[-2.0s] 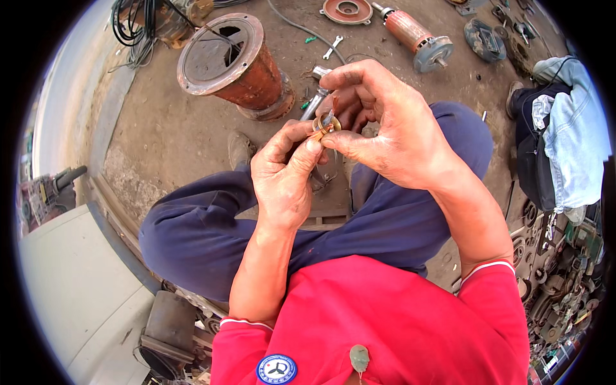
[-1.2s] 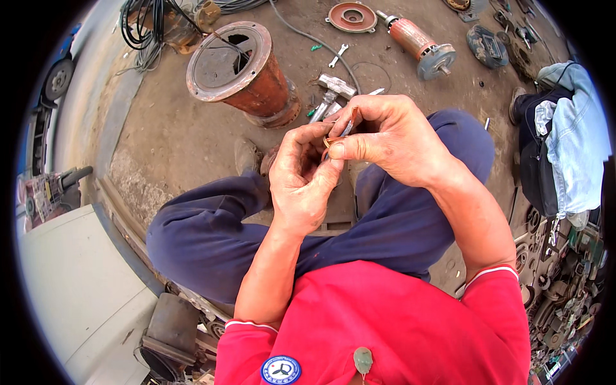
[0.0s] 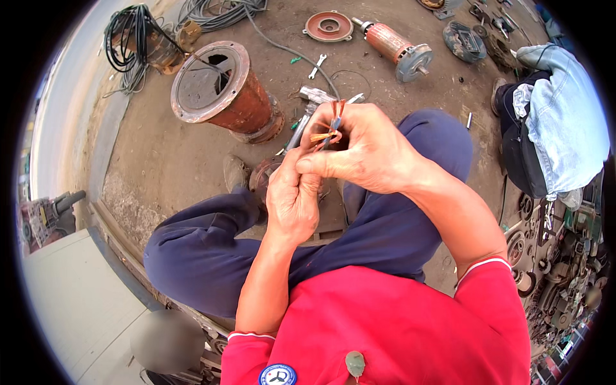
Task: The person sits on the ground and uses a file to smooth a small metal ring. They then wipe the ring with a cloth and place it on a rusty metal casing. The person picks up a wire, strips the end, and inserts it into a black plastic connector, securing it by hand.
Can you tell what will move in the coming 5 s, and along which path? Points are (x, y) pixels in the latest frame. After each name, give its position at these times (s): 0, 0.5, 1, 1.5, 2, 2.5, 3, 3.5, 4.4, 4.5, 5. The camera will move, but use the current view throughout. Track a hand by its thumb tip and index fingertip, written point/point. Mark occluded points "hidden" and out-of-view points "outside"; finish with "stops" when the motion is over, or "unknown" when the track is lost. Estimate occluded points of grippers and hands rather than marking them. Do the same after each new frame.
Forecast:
grey cable with stripped copper ends: (329, 137) (264, 165) (257, 132) (249, 148) (278, 178) (281, 187) (205, 175) (249, 167) (320, 232) stops
black rubber grommet: hidden (410, 151) (399, 139) (386, 127) (441, 190) (347, 186) (477, 102) (369, 69) (323, 138) (316, 143) (270, 150)
dirty white rag: hidden (329, 129) (329, 129) (329, 129) (329, 129) (329, 129) (329, 129) (329, 129) (321, 124) (329, 156) (299, 139)
left hand: (316, 162)/(322, 155) (249, 170)/(244, 144) (236, 137)/(241, 122) (250, 153)/(247, 129) (260, 178)/(263, 133) (277, 192)/(296, 180) (201, 175)/(220, 158) (244, 165)/(260, 160) (285, 148)/(265, 95) (291, 156)/(288, 135) (233, 166)/(248, 145)
right hand: (303, 154)/(312, 146) (440, 102)/(439, 98) (372, 163)/(374, 153) (387, 130)/(386, 122) (485, 196)/(437, 169) (358, 208)/(343, 163) (491, 120)/(470, 86) (371, 76)/(369, 64) (328, 146)/(305, 130) (314, 143)/(298, 127) (273, 167)/(268, 133)

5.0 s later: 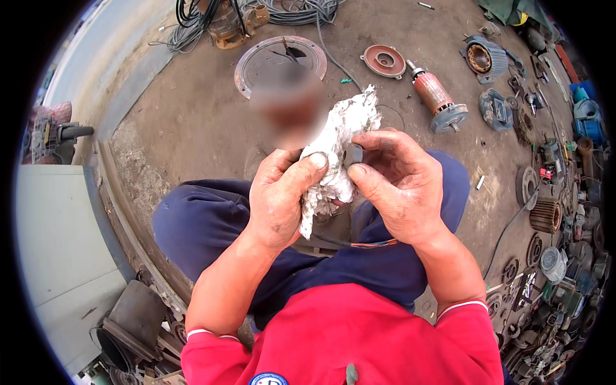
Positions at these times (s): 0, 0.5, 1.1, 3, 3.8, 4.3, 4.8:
black rubber grommet: (353, 156) hidden hidden (363, 161) (361, 170) (360, 175) (370, 150)
dirty white rag: (335, 154) (334, 194) (339, 185) (346, 172) (353, 155) (338, 156) (342, 170)
left hand: (315, 157)/(329, 143) (341, 176)/(326, 155) (329, 149)/(334, 157) (341, 161)/(330, 156) (357, 163)/(344, 151) (343, 147)/(335, 146) (335, 145)/(338, 148)
right hand: (352, 172)/(358, 141) (340, 187)/(338, 161) (336, 199)/(343, 185) (367, 173)/(372, 153) (386, 162)/(380, 142) (367, 179)/(366, 153) (367, 161)/(377, 136)

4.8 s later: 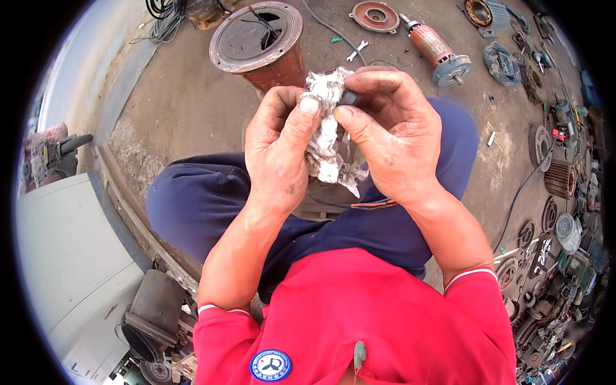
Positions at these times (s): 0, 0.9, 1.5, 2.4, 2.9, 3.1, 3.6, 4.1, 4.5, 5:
grey cable with stripped copper ends: (346, 206) (346, 206) (355, 216) (341, 104) (363, 111) (381, 124) (373, 110) (405, 82) (389, 70) (459, 82)
black rubber grommet: (347, 98) (476, 219) (438, 66) (402, 107) hidden hidden hidden hidden (486, 168) (514, 186)
dirty white rag: (328, 127) (314, 113) (352, 124) (401, 142) stops
left hand: (305, 98)/(312, 102) (313, 97)/(306, 92) (350, 222)/(349, 211) (344, 113)/(347, 103) (353, 119)/(351, 123) (366, 127)/(362, 132) (364, 116)/(363, 116) (395, 85)/(394, 90) (384, 75)/(383, 79) (448, 77)/(435, 87)
right hand: (346, 111)/(354, 82) (524, 155)/(507, 115) (445, 69)/(434, 51) (397, 131)/(391, 108) unknown

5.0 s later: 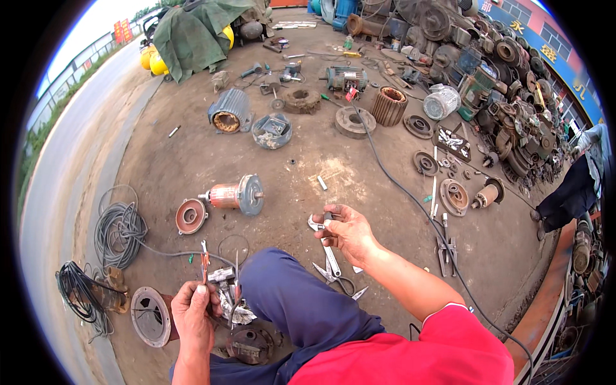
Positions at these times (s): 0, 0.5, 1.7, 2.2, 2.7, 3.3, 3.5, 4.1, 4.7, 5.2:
grey cable with stripped copper ends: (204, 282) (205, 286) (250, 281) (243, 291) (258, 289) (254, 299) (246, 294) (247, 293) (242, 297) (255, 297)
black rubber grommet: (326, 220) hidden (266, 268) (263, 281) (274, 285) (265, 298) (255, 290) (255, 286) (249, 295) (262, 295)
left hand: (200, 286)/(207, 290) (198, 289)/(206, 292) (250, 285)/(257, 282) (249, 292)/(256, 290) (254, 296)/(256, 292) (258, 299)/(259, 299) (255, 299)/(256, 295) (249, 297)/(245, 290) (250, 299)/(245, 298) (259, 302)/(262, 297)
right hand: (329, 223)/(326, 210) (335, 111)/(343, 101) (271, 281)/(260, 255) (272, 289)/(257, 278) (273, 301)/(267, 281) (277, 306)/(264, 293) (265, 300)/(259, 282) (262, 293)/(250, 281) (261, 303)/(252, 289) (273, 302)/(267, 289)

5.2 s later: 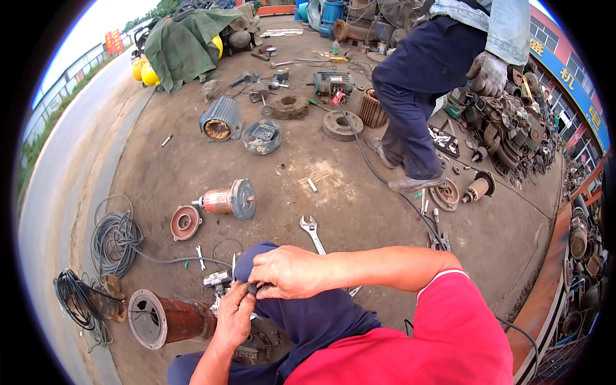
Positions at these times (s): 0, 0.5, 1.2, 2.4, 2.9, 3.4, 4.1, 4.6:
grey cable with stripped copper ends: (246, 291) (239, 293) (246, 276) (250, 286) (246, 279) (248, 281) (260, 300) (269, 290)
black rubber grommet: (253, 288) (244, 290) (257, 264) (258, 282) (253, 265) (265, 269) (274, 291) (281, 281)
left hand: (251, 296)/(254, 293) (256, 295)/(247, 278) (244, 287)/(245, 287) (253, 298)/(245, 290) (252, 299)/(241, 295) (240, 293)/(242, 296) (253, 309)/(252, 304) (261, 303)/(251, 302)
right hand: (264, 295)/(258, 282) (251, 288)/(252, 281) (274, 254)/(261, 247) (274, 285)/(257, 273) (270, 267)/(259, 260) (280, 272)/(276, 263) (286, 297)/(279, 287) (289, 288)/(280, 277)

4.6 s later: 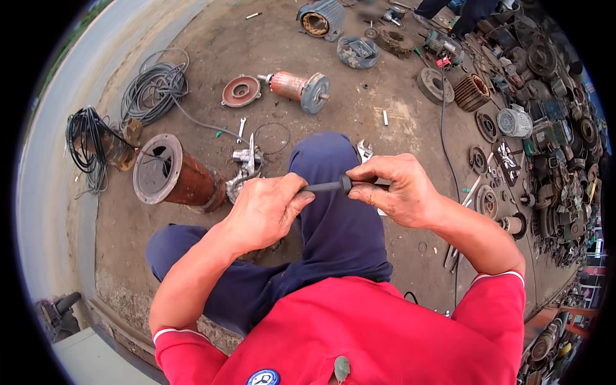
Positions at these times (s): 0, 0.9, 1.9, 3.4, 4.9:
grey cable with stripped copper ends: (323, 187) (302, 192) (300, 210) (300, 206) (305, 207)
black rubber grommet: (345, 184) (323, 193) (320, 206) (315, 204) (320, 204)
left hand: (305, 199)/(293, 192) (291, 199)/(287, 194) (292, 218)/(290, 210) (293, 212)/(291, 212) (297, 214)/(294, 210)
right hand: (349, 195)/(346, 178) (328, 209)/(330, 190) (328, 217)/(327, 202) (321, 213)/(319, 200) (325, 214)/(323, 200)

